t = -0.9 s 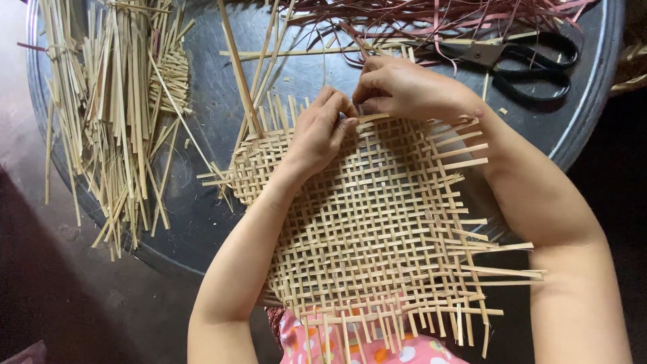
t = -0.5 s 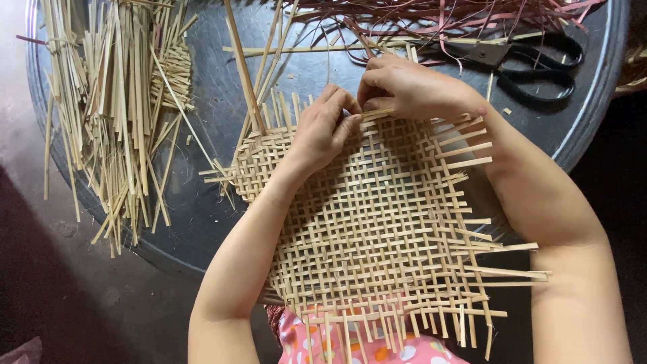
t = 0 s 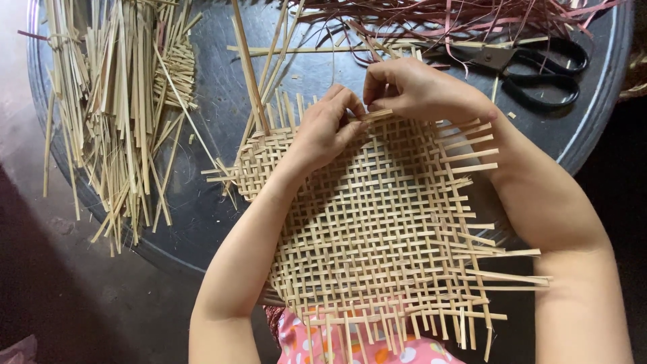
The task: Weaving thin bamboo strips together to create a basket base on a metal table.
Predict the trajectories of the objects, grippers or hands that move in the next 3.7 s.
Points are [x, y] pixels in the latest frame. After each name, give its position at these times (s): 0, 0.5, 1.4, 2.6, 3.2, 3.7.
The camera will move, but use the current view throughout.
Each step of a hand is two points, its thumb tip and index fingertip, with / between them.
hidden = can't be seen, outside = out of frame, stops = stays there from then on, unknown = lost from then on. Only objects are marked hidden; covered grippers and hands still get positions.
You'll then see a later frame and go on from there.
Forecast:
right hand: [376, 105]/[369, 105] [385, 102]/[368, 105] [379, 120]/[371, 109] [390, 125]/[393, 116] [390, 129]/[395, 123] [394, 125]/[373, 106]

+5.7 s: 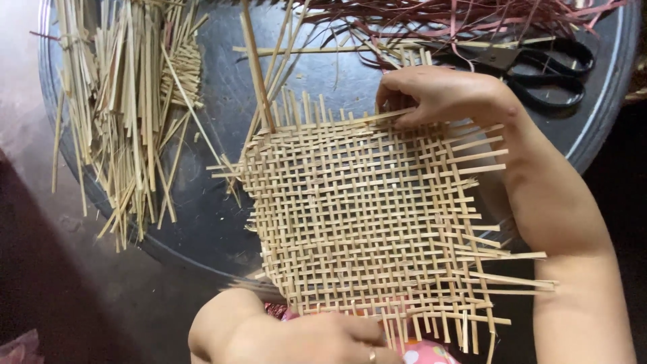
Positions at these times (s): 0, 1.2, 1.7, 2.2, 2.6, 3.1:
right hand: [398, 125]/[384, 110] [401, 124]/[373, 115] [399, 121]/[374, 115] [403, 128]/[378, 102] [388, 128]/[370, 115] [391, 120]/[375, 114]

